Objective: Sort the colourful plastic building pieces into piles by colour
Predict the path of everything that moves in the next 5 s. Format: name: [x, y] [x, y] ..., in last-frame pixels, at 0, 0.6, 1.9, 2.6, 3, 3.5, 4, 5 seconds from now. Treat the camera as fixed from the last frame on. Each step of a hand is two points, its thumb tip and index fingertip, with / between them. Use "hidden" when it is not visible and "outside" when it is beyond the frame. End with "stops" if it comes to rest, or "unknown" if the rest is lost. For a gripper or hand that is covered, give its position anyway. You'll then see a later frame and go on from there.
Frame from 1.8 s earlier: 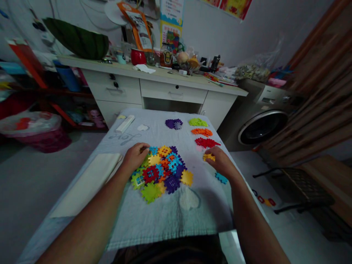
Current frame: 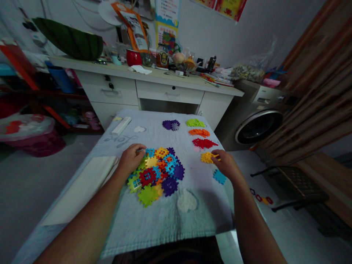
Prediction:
purple square building piece: [179, 172] [182, 168] [169, 126] hidden hidden hidden hidden hidden
small purple building piece: [171, 151] [171, 151] [171, 151] [171, 151] [172, 150] [174, 139] [174, 143] [165, 125]
right hand: [212, 159]/[209, 155] [180, 175]/[177, 160] [173, 128]/[168, 123] [172, 135]/[169, 131] [173, 152]/[170, 150] [178, 141]/[179, 141] [177, 146]/[176, 139] [164, 129]/[164, 126]

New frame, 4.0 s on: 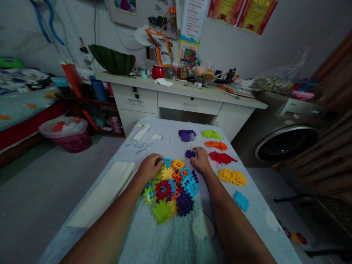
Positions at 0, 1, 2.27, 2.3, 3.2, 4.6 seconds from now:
small purple building piece: [190, 154] [182, 134] hidden hidden hidden hidden
small purple building piece: [195, 176] [195, 176] [196, 174] [196, 174] [187, 132] hidden
blue open-frame building piece: [185, 173] [185, 173] [185, 173] [185, 173] [185, 173] [186, 164]
right hand: [193, 158]/[192, 151] [180, 138]/[180, 135] [195, 169]/[195, 168] [196, 168]/[195, 167] [190, 133]/[189, 131] [187, 165]/[185, 161]

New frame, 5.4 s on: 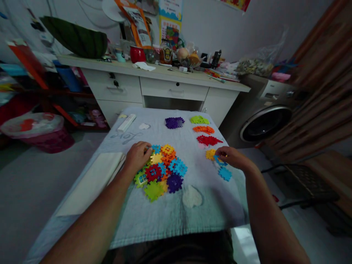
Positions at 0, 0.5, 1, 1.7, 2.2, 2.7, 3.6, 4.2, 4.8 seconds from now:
blue open-frame building piece: [221, 161] [229, 170] [227, 172] hidden hidden hidden hidden hidden hidden
blue window building piece: [177, 166] [177, 166] [177, 166] [184, 168] [224, 170] [224, 172] hidden hidden hidden
blue window building piece: hidden hidden hidden [176, 166] [176, 166] [176, 166] [186, 164] [190, 164] [230, 167]
right hand: [220, 157]/[216, 158] [226, 175]/[225, 166] [225, 176]/[225, 166] [183, 175]/[182, 162] [224, 175]/[220, 164] [222, 175]/[219, 164] [184, 166]/[182, 162] [189, 166]/[192, 156] [229, 171]/[227, 161]

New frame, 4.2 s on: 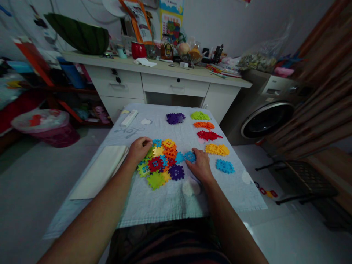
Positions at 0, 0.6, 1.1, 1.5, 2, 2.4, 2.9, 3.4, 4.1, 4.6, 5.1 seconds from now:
blue window building piece: [190, 157] [228, 160] [233, 164] hidden hidden hidden hidden hidden hidden hidden hidden
blue square building piece: [179, 158] [179, 158] [179, 158] [180, 158] [185, 157] [190, 157] [204, 158] [219, 165] hidden hidden hidden
purple window building piece: [177, 172] [177, 172] [177, 172] [177, 172] [177, 172] [177, 172] [177, 172] [177, 172] [185, 165] [182, 154] [176, 156]
right hand: [188, 159]/[192, 149] [227, 164]/[225, 154] [229, 162]/[229, 155] [187, 164]/[181, 155] [189, 160]/[186, 158] [192, 158]/[192, 151] [206, 163]/[202, 153] [219, 168]/[213, 158] [186, 169]/[184, 159] [183, 161]/[183, 145] [177, 162]/[179, 153]

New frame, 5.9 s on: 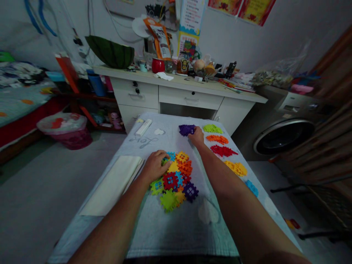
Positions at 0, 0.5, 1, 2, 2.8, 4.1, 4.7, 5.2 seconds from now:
purple window building piece: [190, 192] [190, 192] [192, 186] [195, 175] [199, 171] [191, 132] hidden hidden
yellow window building piece: [182, 157] [182, 157] [182, 157] [182, 157] [182, 157] [182, 157] [185, 147] [192, 147]
left hand: [170, 162]/[170, 160] [171, 162]/[171, 160] [170, 160]/[170, 159] [169, 158]/[168, 156] [169, 159]/[168, 154] stops
right hand: [191, 135]/[193, 129] [189, 147]/[191, 141] [169, 223]/[174, 175] [194, 183]/[192, 169] [200, 178]/[192, 166] [189, 133]/[188, 131] [188, 145]/[185, 143] [193, 150]/[190, 145]

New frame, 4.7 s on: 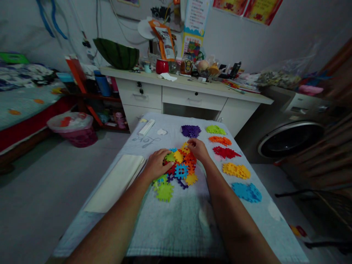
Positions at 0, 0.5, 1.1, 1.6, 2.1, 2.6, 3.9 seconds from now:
yellow window building piece: [186, 147] [195, 148] [206, 151] [245, 168] hidden hidden hidden
orange building piece: hidden hidden [191, 158] [191, 158] [191, 158] [191, 159] [220, 137]
right hand: [189, 146]/[187, 143] [195, 150]/[192, 146] [204, 155]/[202, 146] [242, 171]/[237, 161] [208, 169]/[205, 161] [198, 164]/[190, 156] [218, 140]/[219, 137]

